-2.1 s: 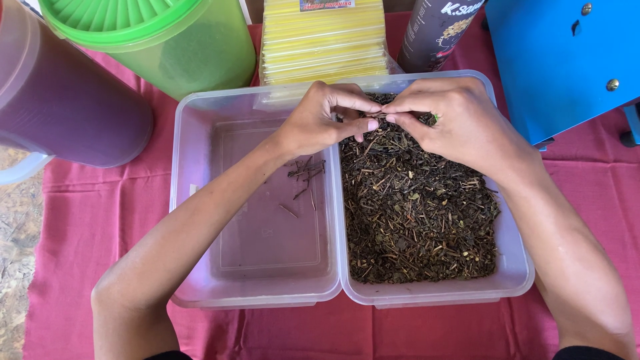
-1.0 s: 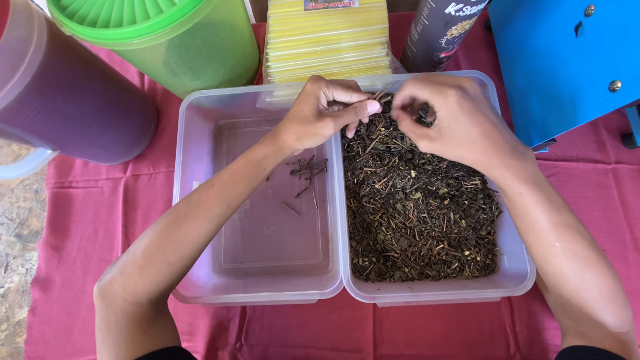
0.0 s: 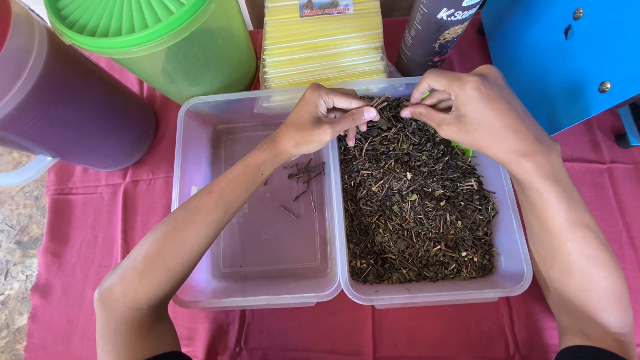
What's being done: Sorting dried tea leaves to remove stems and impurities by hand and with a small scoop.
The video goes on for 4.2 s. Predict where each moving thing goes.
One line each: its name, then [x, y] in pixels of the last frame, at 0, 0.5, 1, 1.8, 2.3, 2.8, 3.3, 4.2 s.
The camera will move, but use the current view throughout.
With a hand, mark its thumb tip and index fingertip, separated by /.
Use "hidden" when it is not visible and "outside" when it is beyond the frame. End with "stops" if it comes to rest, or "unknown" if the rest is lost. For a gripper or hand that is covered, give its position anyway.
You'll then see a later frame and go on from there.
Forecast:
bunch of thin brown tea stems: [374, 105] [383, 118] [375, 123] [323, 122] [306, 138] [304, 175] stops
bunch of thin brown tea stems: hidden hidden hidden hidden hidden hidden [373, 126] [384, 114]
left hand: [374, 117]/[379, 124] [380, 133]/[385, 128] [378, 139]/[381, 124] [323, 127]/[323, 120] [301, 137]/[302, 137] [360, 137]/[347, 141] [363, 137]/[370, 140] [381, 129]/[384, 125]
right hand: [404, 117]/[412, 106] [393, 109]/[395, 101] [383, 122]/[380, 122] [331, 129]/[324, 122] [311, 144]/[304, 136] [373, 129]/[369, 119] [403, 128]/[400, 124] [385, 140]/[381, 133]

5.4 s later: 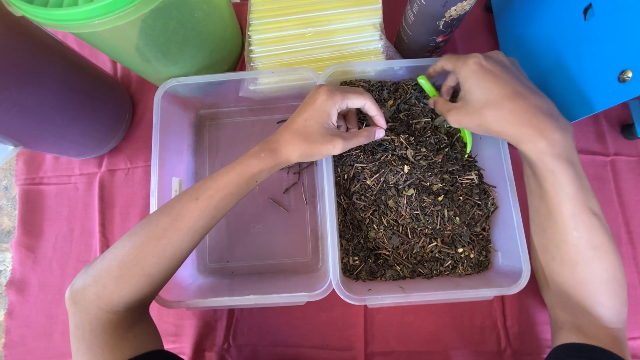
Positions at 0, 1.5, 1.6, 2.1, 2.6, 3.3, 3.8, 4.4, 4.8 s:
small green plastic scoop: [440, 103] [459, 74] [455, 80] [435, 102] [369, 154] [446, 96] [477, 84] [442, 71] [447, 62]
bunch of thin brown tea stems: [385, 129] [381, 93] [381, 94] [378, 91] [374, 89] [377, 96] [378, 99] [378, 100] [374, 92]
left hand: [385, 135]/[384, 131] [375, 95]/[380, 109] [375, 94]/[380, 108] [374, 90]/[378, 108] [371, 90]/[373, 112] [373, 95]/[377, 117] [376, 97]/[377, 119] [377, 99]/[378, 120] [370, 94]/[373, 116]
right hand: [435, 104]/[427, 79] [450, 58]/[450, 66] [454, 60]/[453, 66] [423, 97]/[446, 105] [364, 152]/[372, 160] [436, 81]/[455, 94] [496, 70]/[496, 67] [443, 68]/[435, 25] [391, 136]/[371, 121]

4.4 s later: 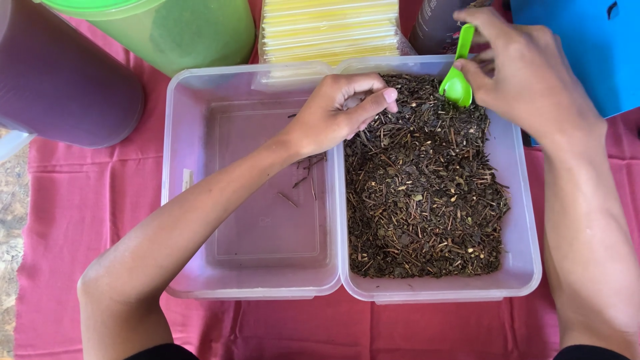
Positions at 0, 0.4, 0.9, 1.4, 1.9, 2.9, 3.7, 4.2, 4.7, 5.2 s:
small green plastic scoop: [460, 68] [470, 57] stops
bunch of thin brown tea stems: [395, 96] [391, 88] [400, 99] [395, 97] [400, 96] [404, 112] [395, 102] [400, 105] [392, 78] [399, 95]
left hand: [394, 95]/[393, 116] [387, 89]/[389, 112] [399, 108]/[397, 103] [395, 102]/[391, 105] [397, 100]/[377, 112] [400, 119]/[402, 113] [396, 112]/[402, 91] [399, 113]/[404, 103] [388, 88]/[391, 91] [396, 102]/[396, 101]
right hand: [461, 65]/[455, 20] [405, 133]/[385, 118] [408, 107]/[400, 96] [407, 106]/[401, 83] [405, 136]/[412, 125] [431, 107]/[414, 104] [405, 96]/[415, 93] [410, 102]/[409, 95] [410, 135]/[406, 112] [423, 98]/[423, 94]

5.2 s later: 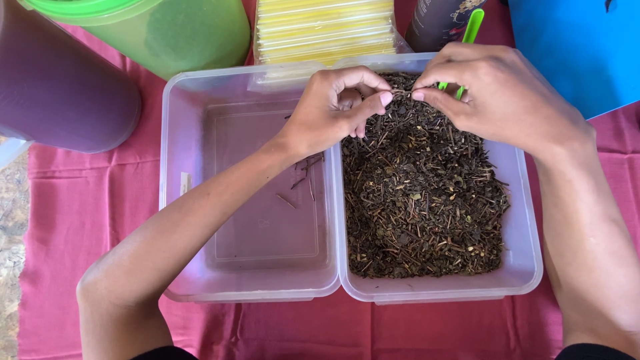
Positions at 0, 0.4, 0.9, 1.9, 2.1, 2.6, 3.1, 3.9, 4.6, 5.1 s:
bunch of thin brown tea stems: [394, 93] [392, 91] [396, 102] [377, 67] [377, 67] [390, 92] [380, 70] [384, 79] [387, 87] [389, 89]
left hand: [391, 101]/[391, 100] [391, 99]/[389, 93] [392, 110]/[399, 104] [375, 76]/[373, 79] [376, 74]/[371, 82] [388, 100]/[387, 96] [377, 80]/[378, 83] [383, 86]/[378, 93] [384, 93]/[381, 98] [387, 96]/[383, 102]
right hand: [419, 96]/[419, 92] [420, 101]/[422, 93] [404, 108]/[406, 102] [403, 137]/[386, 121] [416, 114]/[399, 103] [406, 140]/[396, 136] [376, 158]/[359, 117] [406, 104]/[409, 82] [402, 128]/[397, 115] [405, 120]/[399, 114]

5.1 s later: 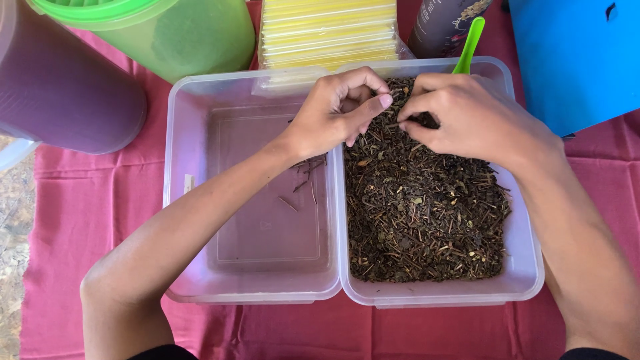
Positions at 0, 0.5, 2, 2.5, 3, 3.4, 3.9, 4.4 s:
bunch of thin brown tea stems: [392, 95] [395, 105] [386, 78] [387, 80] [388, 84] [398, 103] [401, 109] [399, 110]
left hand: [390, 102]/[386, 107] [394, 104]/[392, 107] [384, 88]/[384, 92] [384, 87]/[380, 95] [386, 90]/[382, 97] [394, 110]/[395, 114] [395, 117]/[396, 118] [395, 117]/[394, 118]
right hand: [408, 125]/[401, 119] [409, 112]/[405, 107] [411, 109]/[406, 97] [401, 134]/[399, 102] [411, 161]/[399, 125] [406, 142]/[405, 104] [415, 113]/[405, 105] [416, 114]/[397, 100]

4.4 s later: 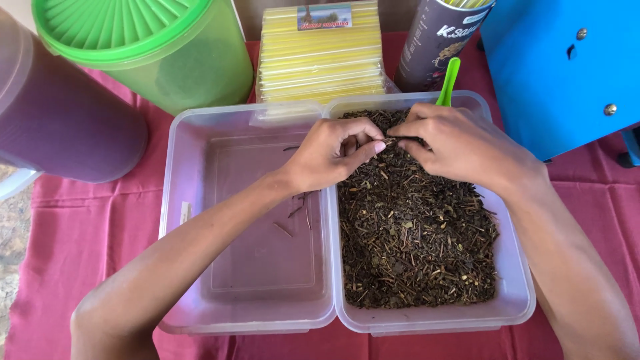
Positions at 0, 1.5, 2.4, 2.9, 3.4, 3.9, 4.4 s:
left hand: [382, 147]/[382, 149] [378, 137]/[391, 134] [385, 151]/[388, 149] [386, 152]/[390, 149] [383, 152]/[385, 151] [384, 154]/[388, 148] [381, 146]/[385, 145]
right hand: [402, 145]/[385, 132] [394, 136]/[394, 139] [394, 154]/[398, 150] [392, 149]/[401, 148] [385, 150]/[380, 141] [389, 147]/[394, 134] [390, 171]/[391, 155]

